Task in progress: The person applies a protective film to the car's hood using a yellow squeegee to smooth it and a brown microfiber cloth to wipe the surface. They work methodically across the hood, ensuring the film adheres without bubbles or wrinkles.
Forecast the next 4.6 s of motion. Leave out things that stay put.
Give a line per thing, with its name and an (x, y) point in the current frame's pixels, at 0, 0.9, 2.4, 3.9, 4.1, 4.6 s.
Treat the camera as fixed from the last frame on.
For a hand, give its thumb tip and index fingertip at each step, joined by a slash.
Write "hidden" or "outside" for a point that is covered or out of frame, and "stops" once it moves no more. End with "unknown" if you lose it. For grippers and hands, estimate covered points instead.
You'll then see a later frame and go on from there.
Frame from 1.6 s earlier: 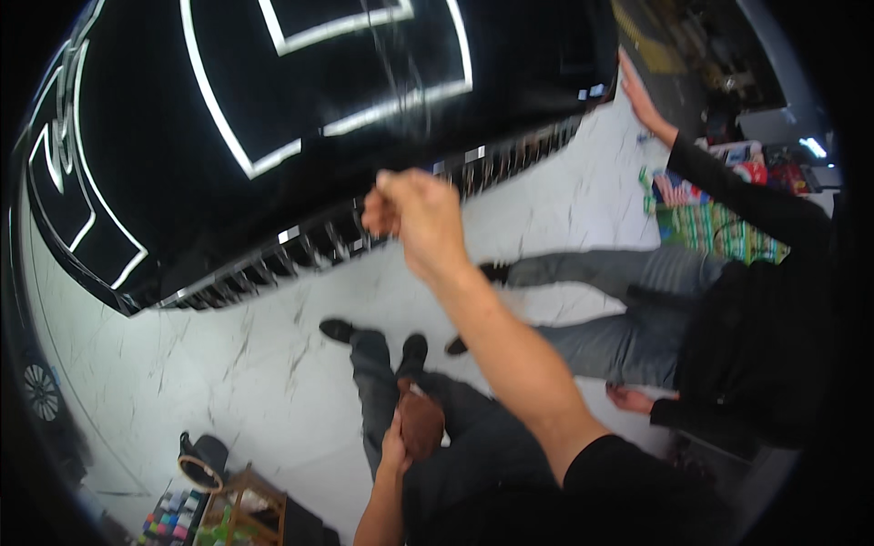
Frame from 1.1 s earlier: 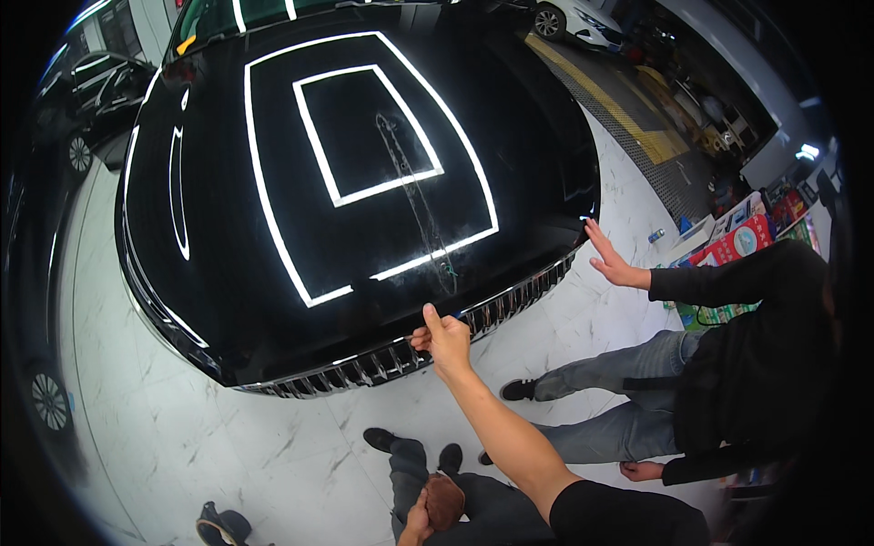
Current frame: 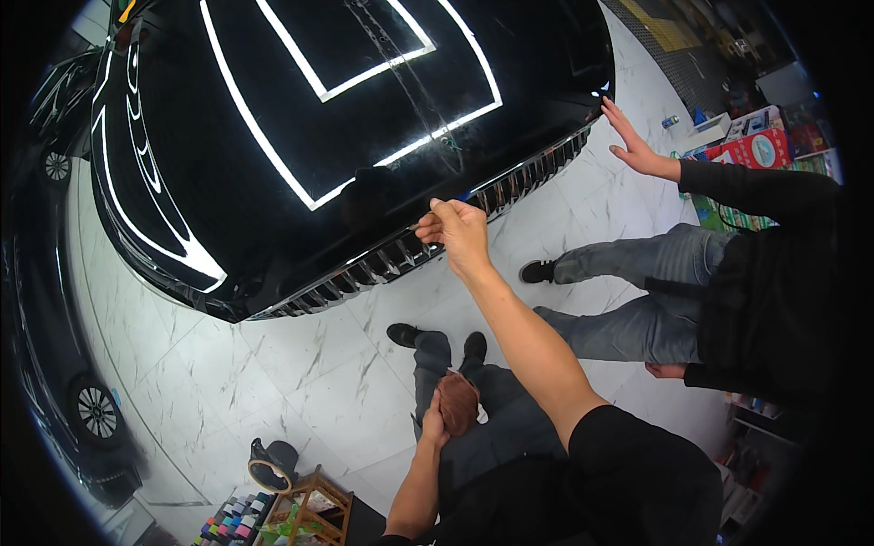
brown microfiber cloth: (457, 401) (433, 370) (300, 164) (384, 369) (350, 361) (272, 244)
left hand: (436, 390)/(454, 383) (403, 359)/(423, 351) (361, 425)/(374, 414) (218, 338)/(212, 321) (224, 297)/(210, 266) (175, 191)/(149, 169)
right hand: (433, 199)/(427, 215) (430, 361)/(426, 329) (286, 213)/(270, 170) (388, 341)/(404, 344) (359, 341)/(372, 341) (262, 231)/(279, 220)

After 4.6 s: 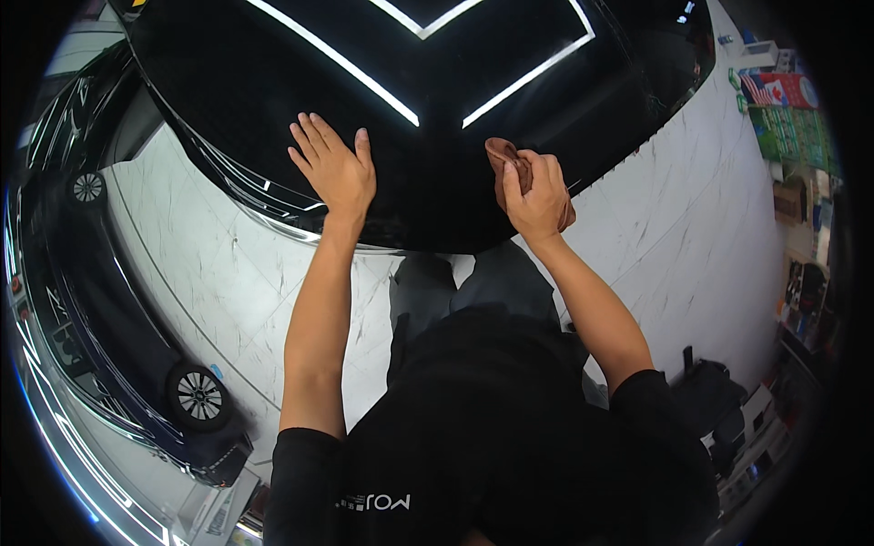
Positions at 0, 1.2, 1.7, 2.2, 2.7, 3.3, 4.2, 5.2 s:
brown microfiber cloth: (522, 177) (475, 262) (560, 397) (478, 288) (459, 263) (383, 277) (207, 272) (195, 57)
left hand: (368, 136)/(316, 118) (225, 164)/(205, 162) (257, 190)/(276, 203) (309, 211)/(336, 219) (332, 211)/(347, 217) (362, 297)/(361, 237) (144, 271)/(170, 252) (223, 43)/(219, 8)
right hand: (510, 167)/(522, 155) (450, 271)/(458, 265) (609, 380)/(605, 390) (493, 271)/(507, 251) (481, 236)/(472, 235) (405, 294)/(398, 271) (286, 209)/(286, 202) (265, 127)/(277, 112)

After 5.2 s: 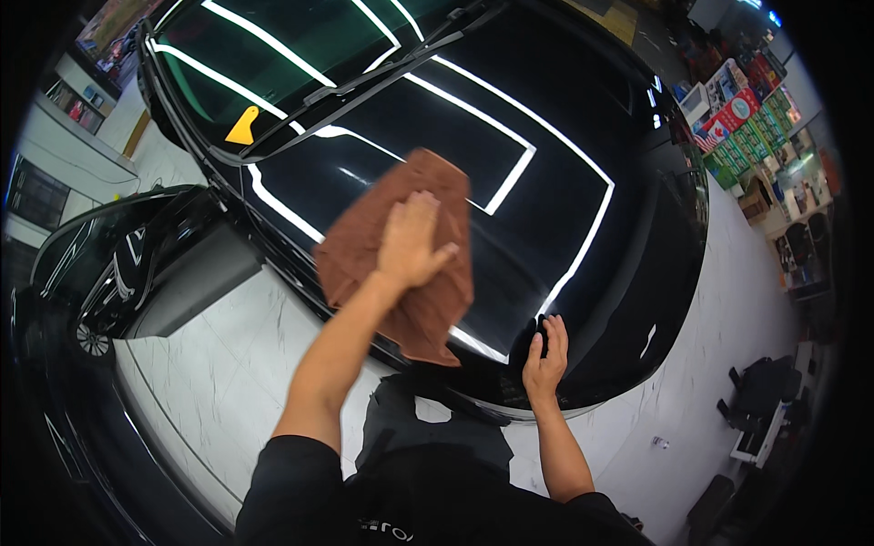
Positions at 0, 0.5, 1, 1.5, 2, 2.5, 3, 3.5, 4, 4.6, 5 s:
brown microfiber cloth: (399, 257) (307, 193) (307, 183) (309, 186) (308, 189) (308, 185) (309, 182) (311, 182) (309, 182) (376, 156) (454, 136)
left hand: (451, 248)/(431, 201) (332, 163)/(313, 133) (329, 168)/(313, 134) (324, 171)/(311, 136) (318, 172)/(308, 136) (318, 168)/(307, 136) (321, 172)/(309, 137) (322, 172)/(309, 137) (325, 173)/(311, 136) (438, 155)/(423, 112) (509, 121)/(506, 95)
right hand: (539, 337)/(545, 322) (421, 217)/(441, 193) (414, 204)/(433, 181) (415, 206)/(430, 186) (416, 203)/(426, 181) (421, 202)/(425, 184) (435, 186)/(442, 198) (437, 187)/(443, 198) (440, 186)/(444, 197) (438, 202)/(443, 200) (422, 223)/(436, 206)

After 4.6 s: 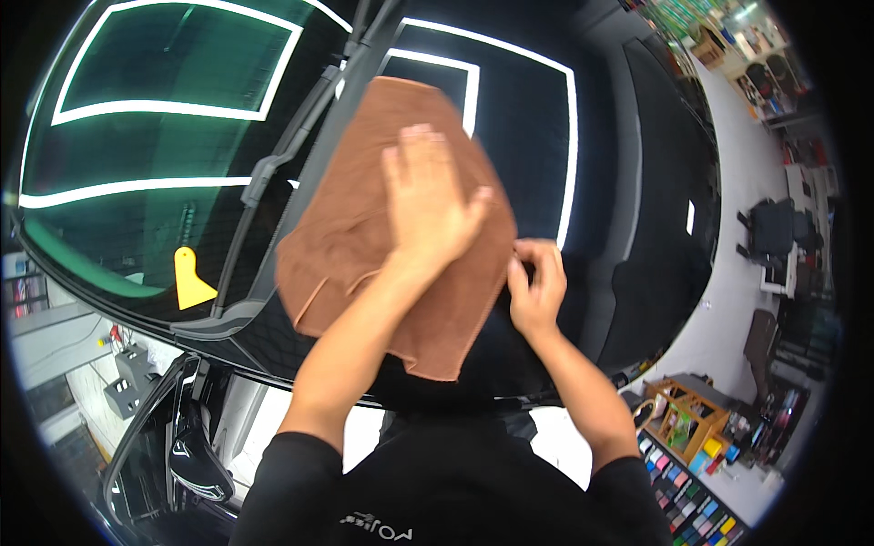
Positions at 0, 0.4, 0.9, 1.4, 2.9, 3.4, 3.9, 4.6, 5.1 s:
brown microfiber cloth: (399, 229) (466, 136) (426, 132) (337, 272) (408, 150) (456, 51) (468, 5) (453, 25) (454, 9)
left hand: (481, 191)/(433, 135) (538, 99)/(516, 59) (412, 61)/(391, 64) (322, 218)/(311, 225) (420, 60)/(396, 67) outside outside outside outside
right hand: (512, 258)/(517, 253) (502, 290)/(515, 267) (489, 285)/(504, 263) (488, 270)/(504, 252) (488, 289)/(497, 265) (482, 309)/(486, 285) (475, 322)/(481, 296) (480, 308)/(486, 287) (480, 310)/(485, 288)

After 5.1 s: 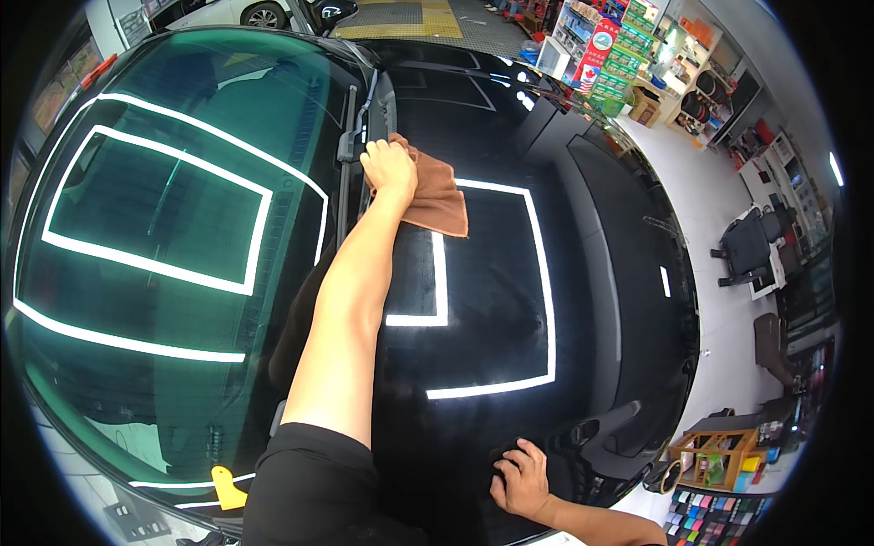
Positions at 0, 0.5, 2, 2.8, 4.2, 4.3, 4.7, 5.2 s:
brown microfiber cloth: (423, 191) (413, 253) (292, 529) (413, 520) (400, 490) (394, 502) (498, 511) (600, 483)
left hand: (399, 151)/(392, 150) (404, 211)/(390, 211) (279, 536)/(279, 519) (386, 514)/(358, 498) (319, 514)/(305, 504) (317, 513)/(303, 502) (299, 509)/(286, 498) (310, 506)/(285, 487)
right hand: (495, 479)/(497, 464) (498, 471)/(499, 458) (510, 461)/(519, 452) outside/(518, 545) (362, 484)/(359, 454) (357, 500)/(350, 471) (476, 529)/(477, 514) (645, 468)/(636, 469)

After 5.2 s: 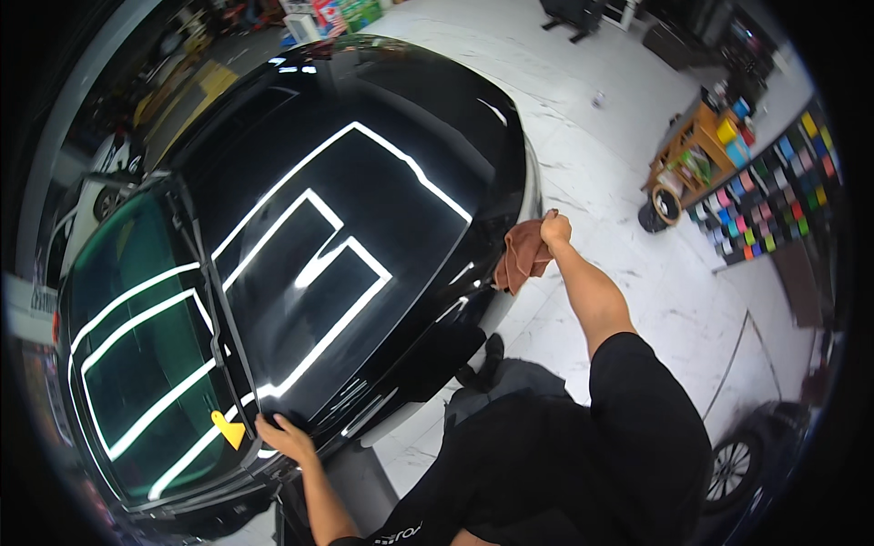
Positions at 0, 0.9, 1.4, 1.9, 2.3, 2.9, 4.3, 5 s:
brown microfiber cloth: (523, 255) (521, 338) (564, 297) (567, 191) (573, 113) (509, 73) (356, 74) (323, 67)
left hand: (278, 414)/(262, 412) (523, 344)/(516, 349) (553, 295)/(543, 291) (552, 179)/(541, 180) (557, 117)/(553, 123) (495, 75)/(490, 67) (347, 62)/(336, 77) (428, 55)/(431, 59)
right hand: (547, 209)/(548, 218) (536, 341)/(517, 315) (575, 287)/(582, 290) (576, 179)/(579, 180) (577, 104)/(577, 106) (540, 58)/(530, 66) (368, 24)/(363, 25) (325, 79)/(311, 87)

